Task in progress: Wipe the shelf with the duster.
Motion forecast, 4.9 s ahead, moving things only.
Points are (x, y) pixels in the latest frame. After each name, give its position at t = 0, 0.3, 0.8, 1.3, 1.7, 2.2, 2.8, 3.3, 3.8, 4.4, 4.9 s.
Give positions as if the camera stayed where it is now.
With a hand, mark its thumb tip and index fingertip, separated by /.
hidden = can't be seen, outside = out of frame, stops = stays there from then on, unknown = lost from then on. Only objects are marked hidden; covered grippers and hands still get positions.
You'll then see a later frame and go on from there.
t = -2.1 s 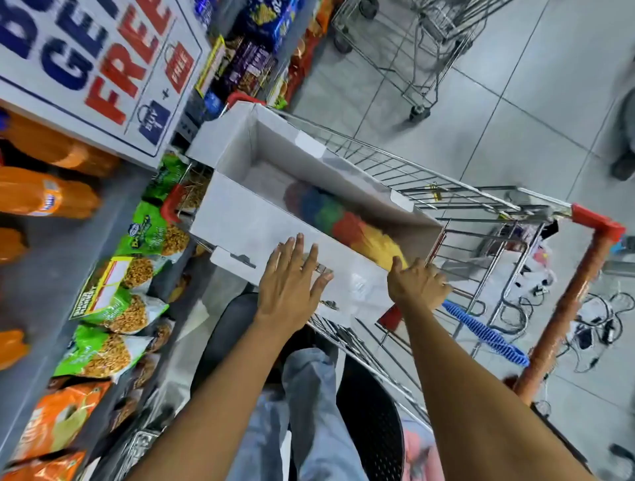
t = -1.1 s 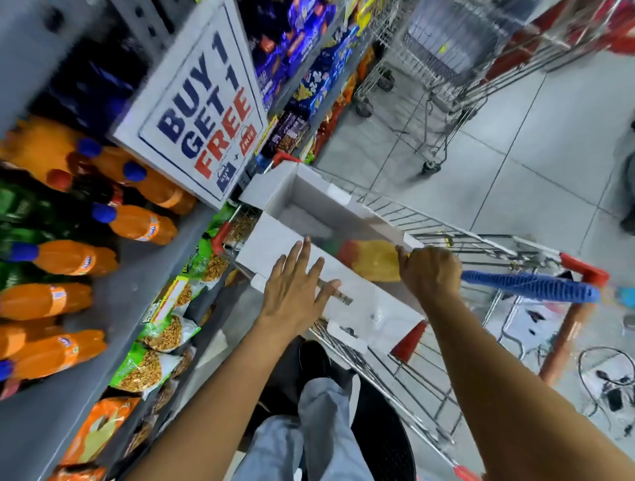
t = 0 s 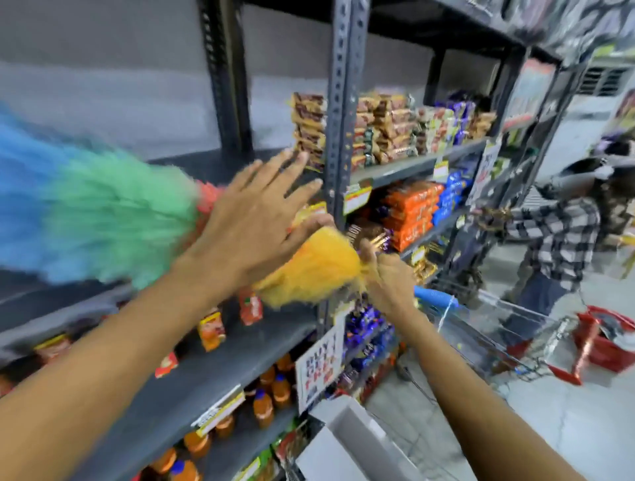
rainbow feather duster with blue handle: (293, 263) (121, 219) outside (46, 230) (225, 193) (88, 245) outside outside outside (296, 181) (232, 178)
left hand: (329, 212)/(314, 179) (89, 204)/(70, 171) outside (17, 243)/outside (57, 245)/(36, 196) outside outside outside outside (110, 208)/(100, 172) outside
right hand: (366, 239)/(370, 284) (196, 186)/(224, 225) (59, 225)/(86, 222) (122, 227)/(121, 206) (268, 198)/(270, 185) (147, 230)/(146, 219) outside outside outside (326, 192)/(331, 187) (251, 180)/(260, 173)

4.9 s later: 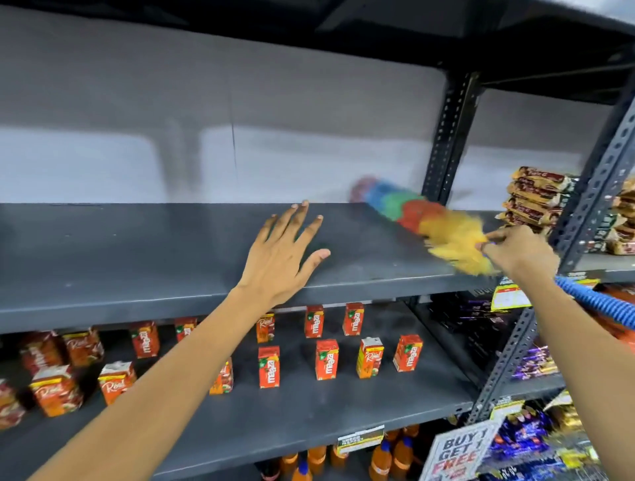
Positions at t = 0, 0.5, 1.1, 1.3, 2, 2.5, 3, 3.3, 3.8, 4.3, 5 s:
rainbow feather duster with blue handle: (456, 238) (307, 267) (171, 228) (140, 231) (350, 250) (478, 250) (414, 243) (342, 275) (306, 262) (370, 419) outside
left hand: (327, 244)/(314, 218) (297, 237)/(288, 205) (157, 220)/(146, 199) (139, 224)/(128, 202) (294, 230)/(285, 207) (389, 256)/(379, 228) (376, 246)/(363, 221) (347, 232)/(335, 206) (313, 220)/(300, 198) (417, 307)/(404, 278) outside
right hand: (478, 245)/(485, 240) (345, 260)/(342, 246) (179, 225)/(185, 212) (158, 237)/(160, 223) (395, 266)/(395, 257) (514, 268)/(522, 265) (443, 260)/(447, 256) (381, 271)/(380, 259) (335, 269)/(336, 257) (410, 392)/(403, 386) outside

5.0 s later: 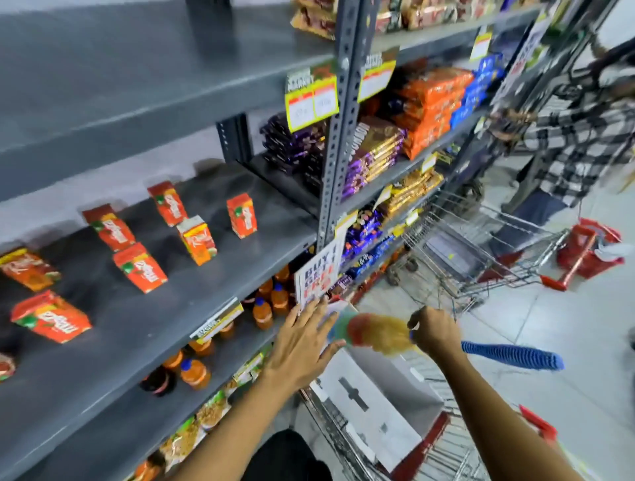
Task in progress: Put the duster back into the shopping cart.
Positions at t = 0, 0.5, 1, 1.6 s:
rainbow feather duster with blue handle: (387, 334) (396, 363) (395, 389) (397, 403)
left hand: (341, 330)/(327, 322) (363, 362)/(354, 356) (378, 382)/(372, 367) (369, 391)/(365, 372)
right hand: (417, 333)/(408, 324) (414, 379)/(412, 379) (411, 407)/(408, 402) (404, 433)/(413, 426)

